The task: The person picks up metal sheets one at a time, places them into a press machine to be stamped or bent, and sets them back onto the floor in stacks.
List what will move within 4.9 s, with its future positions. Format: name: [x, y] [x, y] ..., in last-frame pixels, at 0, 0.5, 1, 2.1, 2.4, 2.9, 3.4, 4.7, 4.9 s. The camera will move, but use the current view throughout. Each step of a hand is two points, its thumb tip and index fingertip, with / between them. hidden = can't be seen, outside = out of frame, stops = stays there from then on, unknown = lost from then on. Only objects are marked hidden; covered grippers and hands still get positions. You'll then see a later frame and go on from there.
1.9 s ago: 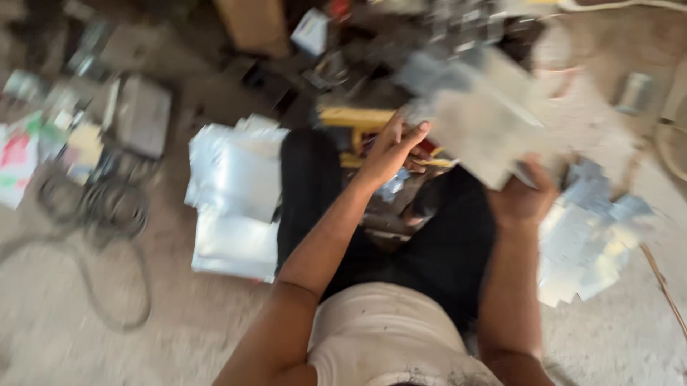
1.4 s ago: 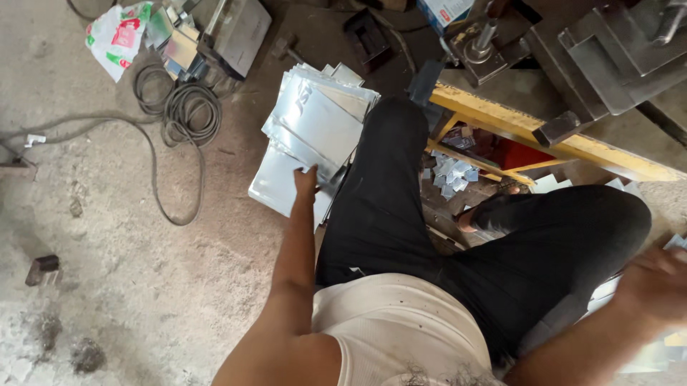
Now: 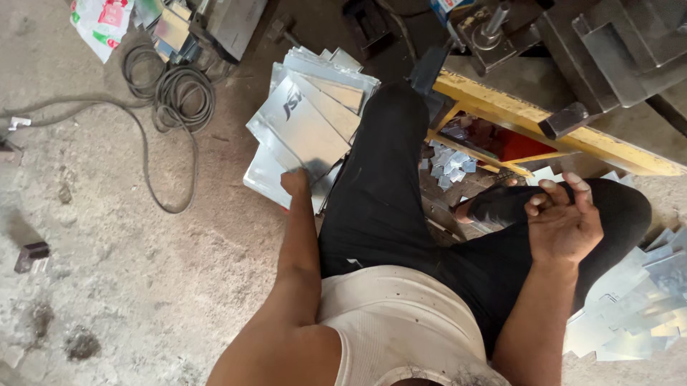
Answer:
metal sheet with JSW logo: [299, 129] [297, 129] [287, 56] [602, 136] [619, 132] [569, 180] [638, 154] [622, 166] [627, 166]
left hand: [303, 163]/[292, 170] [290, 161]/[285, 175] [285, 120]/[278, 128] [519, 180]/[529, 170] [510, 125]/[514, 122] [510, 147]/[515, 145] [573, 138]/[561, 128] [516, 152]/[524, 124] [522, 178]/[520, 137]
right hand: [589, 195]/[570, 186] [586, 192]/[567, 183] [564, 208]/[546, 190] [601, 176]/[600, 161] [620, 172]/[619, 157] [645, 179]/[610, 166] [672, 218]/[650, 199] outside/[685, 143] [686, 225]/[623, 177]

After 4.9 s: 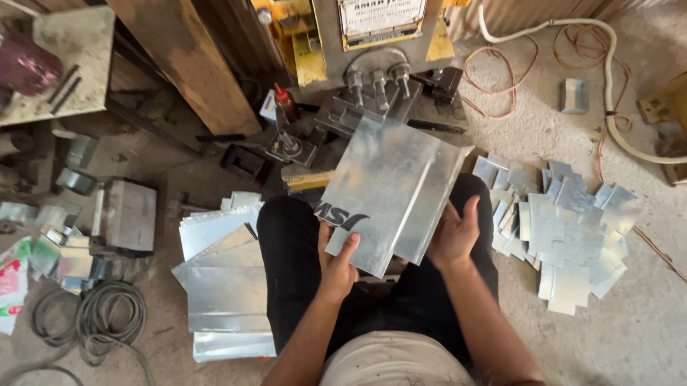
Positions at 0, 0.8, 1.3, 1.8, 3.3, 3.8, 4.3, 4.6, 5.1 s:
metal sheet with JSW logo: [393, 193] [385, 158] [397, 186] [403, 165] hidden [580, 290] stops
plain ribbed metal sheet: [230, 298] [230, 298] [230, 298] [230, 298] [230, 298] [205, 300] [269, 228] [389, 213] [381, 177]
left hand: [355, 233]/[342, 206] [323, 191]/[330, 176] [350, 206]/[345, 183] [360, 166]/[346, 162] [215, 288]/[195, 299] [193, 320]/[187, 331] [243, 258]/[228, 251] [346, 208]/[347, 194] [271, 214]/[273, 203]
right hand: [470, 197]/[422, 190] [403, 172]/[399, 167] [484, 156]/[426, 152] [460, 182]/[446, 171] [566, 215]/[552, 206] [513, 197]/[503, 184] [408, 251]/[401, 228] [423, 250]/[421, 231] [413, 193]/[417, 177]

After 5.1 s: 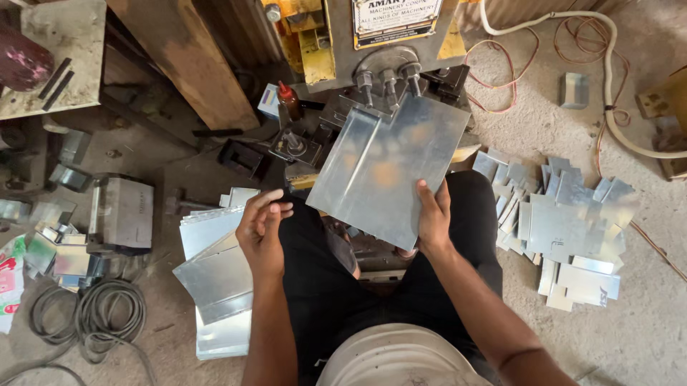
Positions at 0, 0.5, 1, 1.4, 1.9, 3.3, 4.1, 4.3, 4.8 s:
plain ribbed metal sheet: [390, 166] [383, 164] [396, 199] [418, 169] [413, 162] [380, 201] [386, 166] [396, 180] [402, 178]
left hand: [276, 203]/[278, 191] [286, 192]/[285, 181] [350, 209]/[351, 193] [376, 177]/[365, 170] [371, 162]/[363, 152] [355, 252]/[341, 233] [354, 200]/[359, 194] [298, 189]/[326, 172] [375, 192]/[368, 182]
right hand: [421, 182]/[424, 166] [414, 180]/[419, 163] [486, 172]/[443, 160] [464, 197]/[451, 194] [462, 177]/[451, 171] [417, 203]/[413, 198] [419, 154]/[415, 151] [431, 159]/[426, 154] [491, 166]/[442, 162]

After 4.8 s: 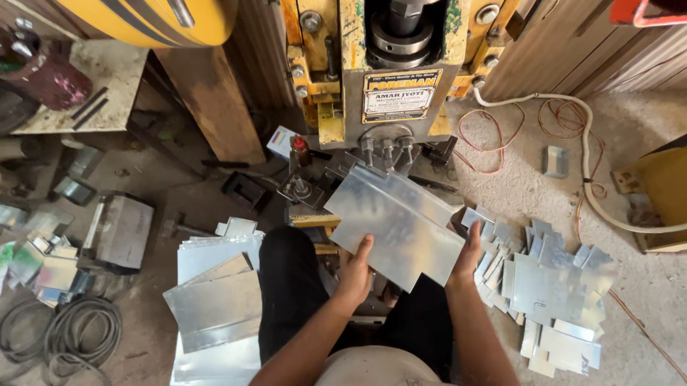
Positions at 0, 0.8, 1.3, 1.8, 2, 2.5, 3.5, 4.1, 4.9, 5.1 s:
plain ribbed metal sheet: [395, 225] [403, 209] [419, 214] [569, 258] [565, 262] [556, 272] stops
plain ribbed metal sheet: [217, 310] [217, 310] [217, 310] [216, 309] [215, 311] [198, 262] [390, 204] [389, 207] [399, 233] [403, 213]
left hand: [368, 238]/[362, 227] [380, 213]/[377, 207] [365, 227]/[367, 221] [226, 321]/[218, 346] [226, 327]/[216, 355] [172, 299]/[159, 295] [338, 252]/[341, 244] [311, 213]/[308, 204] [366, 263]/[374, 263] [369, 237]/[371, 229]
right hand: [479, 222]/[433, 213] [459, 226]/[445, 216] [463, 238]/[457, 227] [544, 259]/[542, 251] [524, 242]/[520, 234] [481, 239]/[474, 247] [418, 222]/[417, 210] [420, 215]/[417, 205] [483, 242]/[445, 238] [445, 242]/[439, 233]

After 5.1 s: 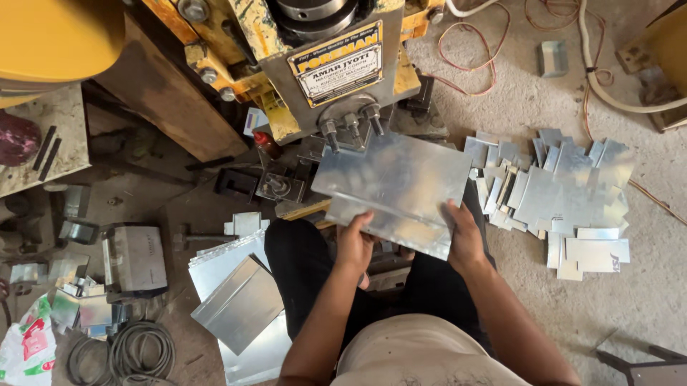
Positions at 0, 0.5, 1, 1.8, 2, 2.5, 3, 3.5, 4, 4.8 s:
plain ribbed metal sheet: [394, 191] [406, 177] [401, 185] [368, 210] [374, 203] [376, 190] [379, 187] [384, 210] [398, 182] [389, 180]
left hand: [368, 214]/[369, 204] [376, 192]/[364, 183] [350, 206]/[362, 191] [341, 264]/[341, 245] [354, 249]/[357, 236] [355, 220]/[349, 209] [321, 226]/[339, 212] [344, 219]/[346, 206] [365, 193]/[356, 186] [361, 186]/[348, 179]
right hand: [451, 202]/[443, 191] [455, 184]/[451, 174] [453, 189]/[453, 179] [459, 194]/[418, 185] [413, 210]/[407, 192] [412, 181]/[406, 172] [415, 179]/[410, 172] [450, 149]/[414, 155] [451, 190]/[446, 179] [446, 179]/[437, 168]

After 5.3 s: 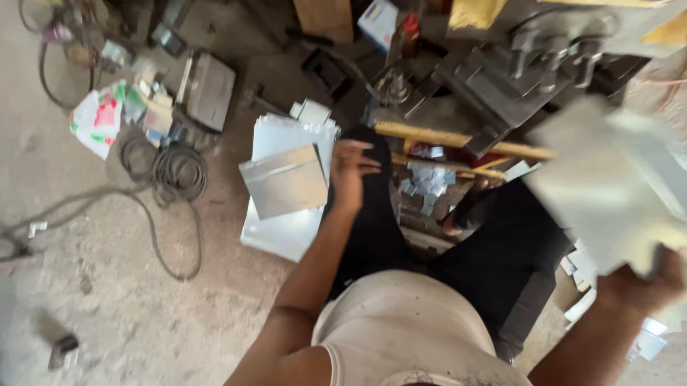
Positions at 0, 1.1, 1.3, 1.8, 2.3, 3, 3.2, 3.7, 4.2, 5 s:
plain ribbed metal sheet: [284, 181] [289, 192] [291, 195] [254, 156] [398, 139] [514, 141] [519, 136] [515, 136] [529, 173] [560, 134]
left hand: [352, 146]/[358, 145] [294, 181]/[272, 185] [294, 204]/[286, 226] [238, 156]/[219, 160] [337, 127]/[341, 116] [386, 95]/[398, 87] [374, 102]/[382, 98] [394, 104]/[402, 100] [450, 157]/[457, 161] [502, 128]/[484, 114]
right hand: [666, 252]/[665, 228] [652, 239]/[648, 221] [633, 215]/[625, 203] [612, 207]/[601, 202] [499, 218]/[485, 189] [524, 175]/[524, 163] [539, 162]/[532, 152] [532, 164]/[526, 154] [617, 170]/[568, 157] [610, 168]/[606, 152]

